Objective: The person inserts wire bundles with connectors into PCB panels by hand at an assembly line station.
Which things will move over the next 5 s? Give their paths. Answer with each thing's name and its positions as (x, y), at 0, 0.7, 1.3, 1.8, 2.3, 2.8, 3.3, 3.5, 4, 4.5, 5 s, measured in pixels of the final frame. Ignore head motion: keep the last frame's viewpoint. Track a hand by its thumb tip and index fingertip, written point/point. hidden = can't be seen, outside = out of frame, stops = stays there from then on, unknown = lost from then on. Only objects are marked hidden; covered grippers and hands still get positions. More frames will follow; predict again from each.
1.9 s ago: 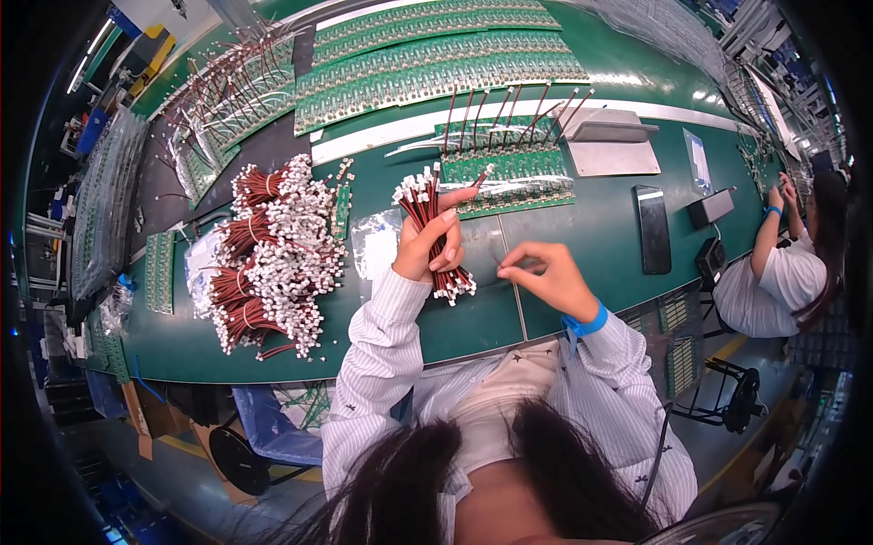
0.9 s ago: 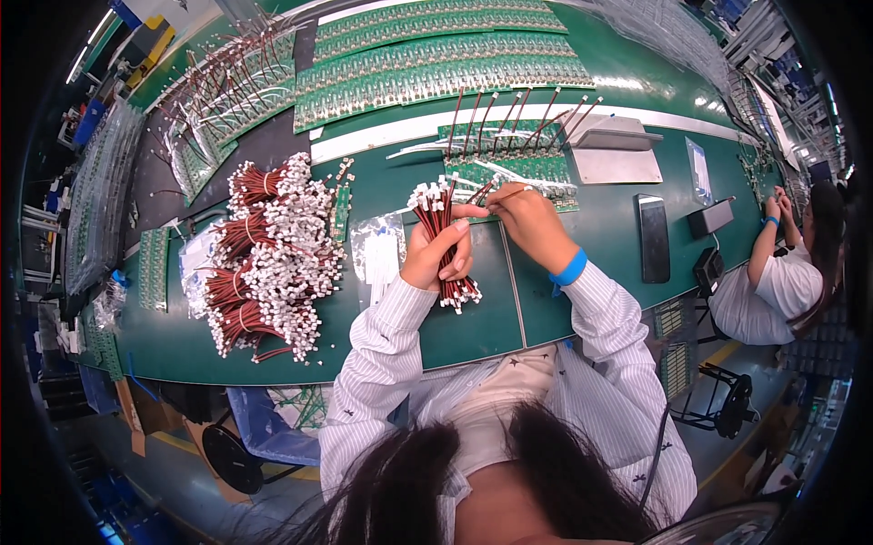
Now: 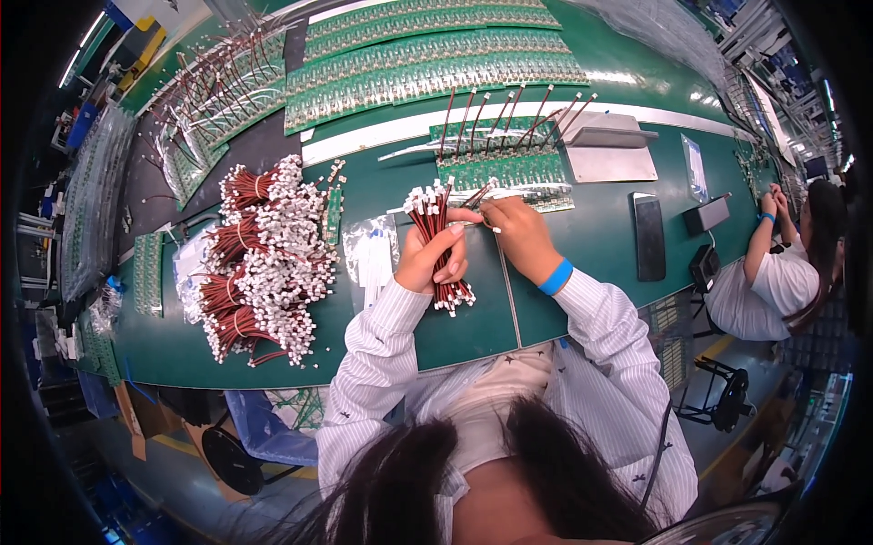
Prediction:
bundle of red wires with white connectors: hidden (423, 237) (446, 252) (461, 261) (433, 243) (430, 241) (424, 239) (424, 238) (424, 239) (430, 234) (447, 247)
green PCB panel with wires: (501, 166) (480, 167) stops
red and black connector wire: (488, 222) (466, 216) (455, 203) (441, 188) (441, 188) (441, 188) (441, 188) (441, 188) (441, 188) hidden hidden
red and black connector wire: hidden hidden (477, 241) (505, 230) (497, 247) (527, 259) (506, 190) (500, 188) (488, 205) (475, 182) (488, 168)
right hand: (498, 224)/(488, 209) (464, 220)/(459, 212) (495, 229)/(498, 228) (553, 207)/(540, 211) (549, 262)/(538, 255) (524, 260)/(523, 258) (486, 211)/(486, 207) (486, 212)/(486, 208) (484, 219)/(484, 213) (479, 203)/(478, 194) (490, 205)/(487, 208)

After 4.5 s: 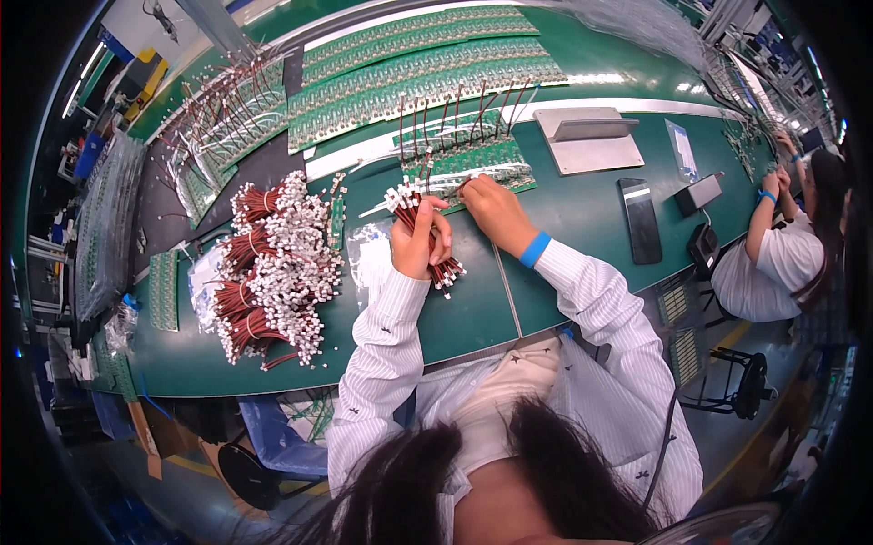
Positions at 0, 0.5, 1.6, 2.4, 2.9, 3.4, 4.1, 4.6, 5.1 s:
bundle of red wires with white connectors: (423, 233) (441, 245) (421, 237) (411, 233) (412, 235) hidden hidden (440, 248) (460, 257)
red and black connector wire: (464, 184) (469, 165) stops
red and black connector wire: hidden hidden (475, 233) (503, 163) (498, 158) (495, 157) (479, 179) (489, 170) (476, 165)
left hand: (421, 202)/(444, 206) (451, 213)/(460, 234) (430, 209)/(442, 207) (410, 200)/(430, 194) (412, 202)/(433, 201) unknown
right hand: (470, 204)/(468, 196) (475, 200)/(474, 204) (510, 249)/(506, 239) (485, 190)/(487, 187) (486, 193)/(492, 193) (486, 193)/(491, 189) (486, 200)/(484, 192) (488, 196)/(489, 193) (483, 223)/(484, 229)

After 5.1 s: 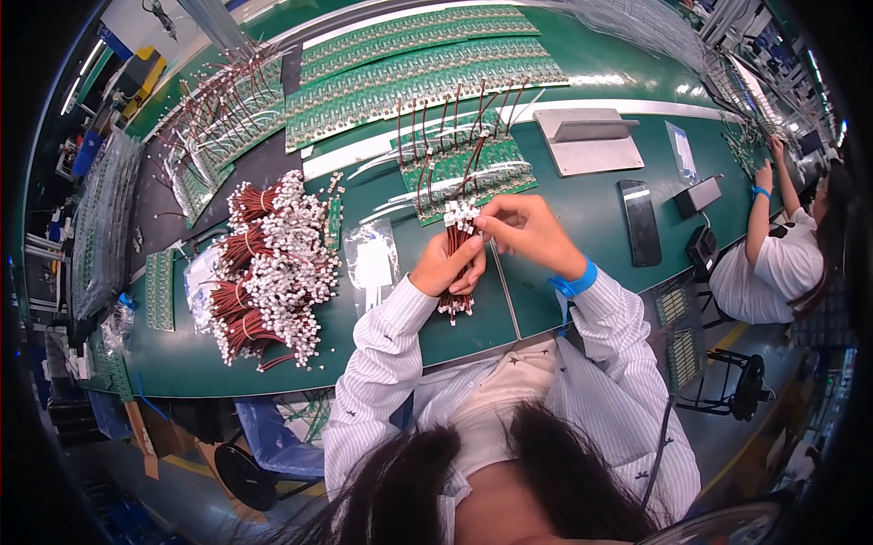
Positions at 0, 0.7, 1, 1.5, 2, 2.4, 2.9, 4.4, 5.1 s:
bundle of red wires with white connectors: (458, 258) (464, 261) (449, 250) (426, 242) (422, 239) (419, 238) (425, 240) (457, 261) (463, 268)
red and black connector wire: hidden hidden (499, 219) (492, 220) (474, 243) (522, 213) (511, 162) stops
left hand: (478, 234)/(483, 252) (479, 239)/(483, 263) (456, 223)/(470, 237) (433, 215)/(452, 206) (443, 218)/(442, 216) (434, 209)/(446, 211) (441, 212)/(454, 214) (476, 241)/(480, 261) (489, 254)/(484, 276)
right hand: (482, 224)/(483, 229) (493, 218)/(492, 221) (540, 192)/(531, 202) (553, 206)/(542, 207) (511, 266)/(510, 265) (514, 244)/(514, 241) (500, 184)/(502, 181) (488, 226)/(489, 216) (510, 201)/(505, 199)

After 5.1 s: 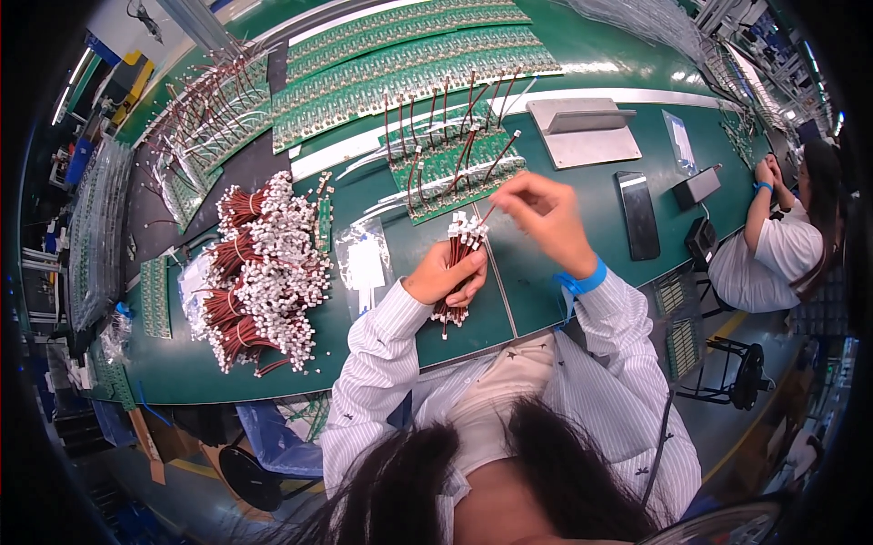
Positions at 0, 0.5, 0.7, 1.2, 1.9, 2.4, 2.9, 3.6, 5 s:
bundle of red wires with white connectors: (457, 267) (430, 248) (420, 246) (418, 243) (420, 244) (421, 244) (437, 251) (454, 257) (419, 247)
red and black connector wire: (486, 217) (485, 208) (474, 238) (460, 251) (527, 153) (514, 156) (512, 156) stops
red and black connector wire: hidden hidden hidden hidden hidden hidden hidden (483, 221) (481, 258)
left hand: (483, 253)/(478, 275) (442, 220)/(460, 210) (427, 214)/(446, 210) (428, 212)/(442, 211) (429, 211)/(446, 222) (432, 211)/(449, 224) (442, 215)/(463, 234) (465, 226)/(474, 248) (415, 211)/(435, 228)
right hand: (504, 198)/(498, 196) (551, 202)/(542, 199) (513, 254)/(510, 244) (490, 278)/(490, 273) (508, 180)/(509, 179) (507, 183)/(507, 177) (505, 181)/(505, 178) (509, 199)/(501, 199) (545, 255)/(540, 249)

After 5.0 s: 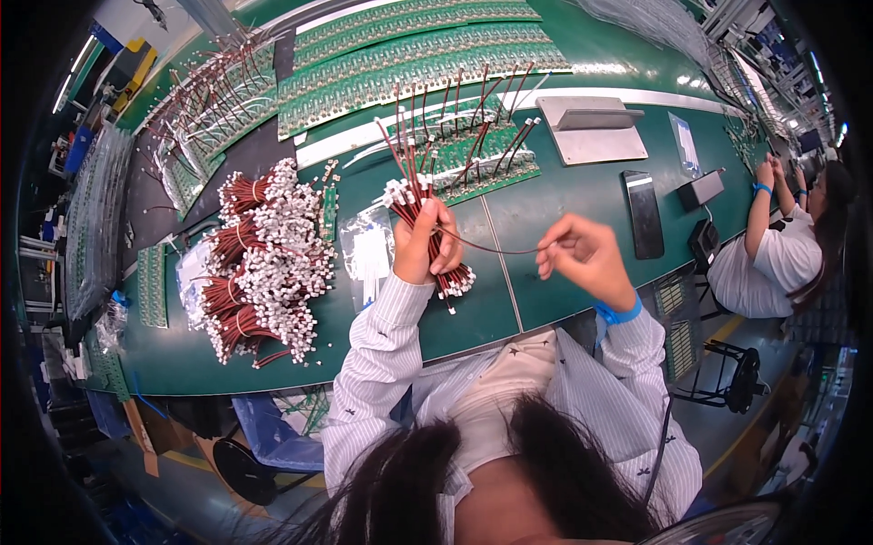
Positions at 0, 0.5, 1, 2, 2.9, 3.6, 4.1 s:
bundle of red wires with white connectors: (428, 237) (427, 235) (424, 235) (438, 240) (473, 264) (438, 240) (433, 238)
red and black connector wire: (491, 249) (472, 283) (521, 280) (546, 150) (543, 139) stops
red and black connector wire: hidden hidden hidden hidden (541, 203) (484, 253) (575, 139)
left hand: (425, 200)/(445, 218) (434, 200)/(445, 222) (423, 200)/(441, 220) (448, 208)/(459, 232) (503, 256)/(499, 274) (451, 210)/(472, 214) (447, 206)/(470, 208)
right hand: (555, 247)/(550, 242) (506, 285)/(506, 280) (513, 290)/(515, 284) (525, 170)/(525, 169) (571, 170)/(558, 176) (516, 268)/(513, 260) (548, 160)/(548, 158)

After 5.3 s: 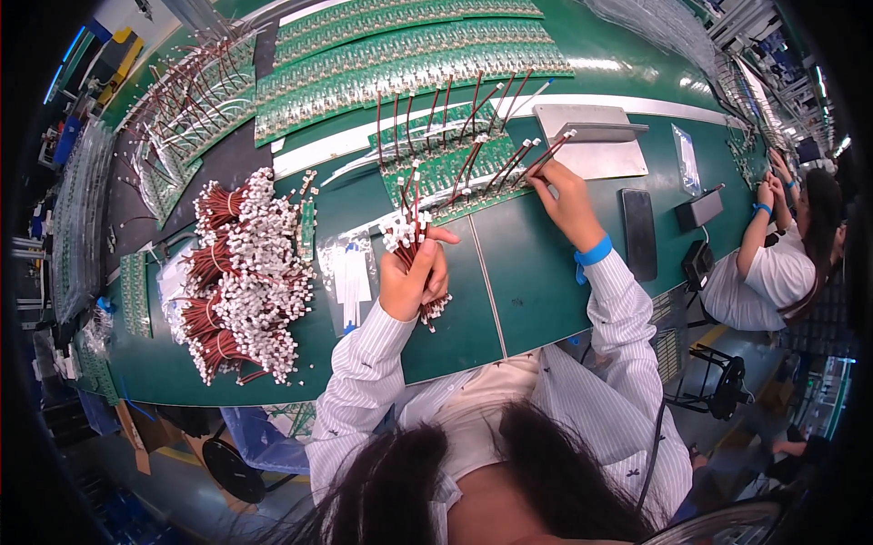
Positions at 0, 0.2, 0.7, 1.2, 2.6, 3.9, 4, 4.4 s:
bundle of red wires with white connectors: (415, 266) (413, 266) (298, 278) (312, 338) (377, 277) (394, 286) stops
left hand: (429, 239)/(453, 242) (426, 242)/(451, 244) (294, 252)/(314, 277) (345, 345)/(349, 350) (382, 238)/(394, 246) (377, 248)/(393, 259) stops
right hand: (535, 181)/(538, 176) (534, 187)/(536, 180) (531, 184)/(532, 178) (513, 238)/(503, 220) (550, 185)/(536, 173) (546, 169)/(540, 168) (545, 171)/(541, 169) (551, 158)/(542, 161)

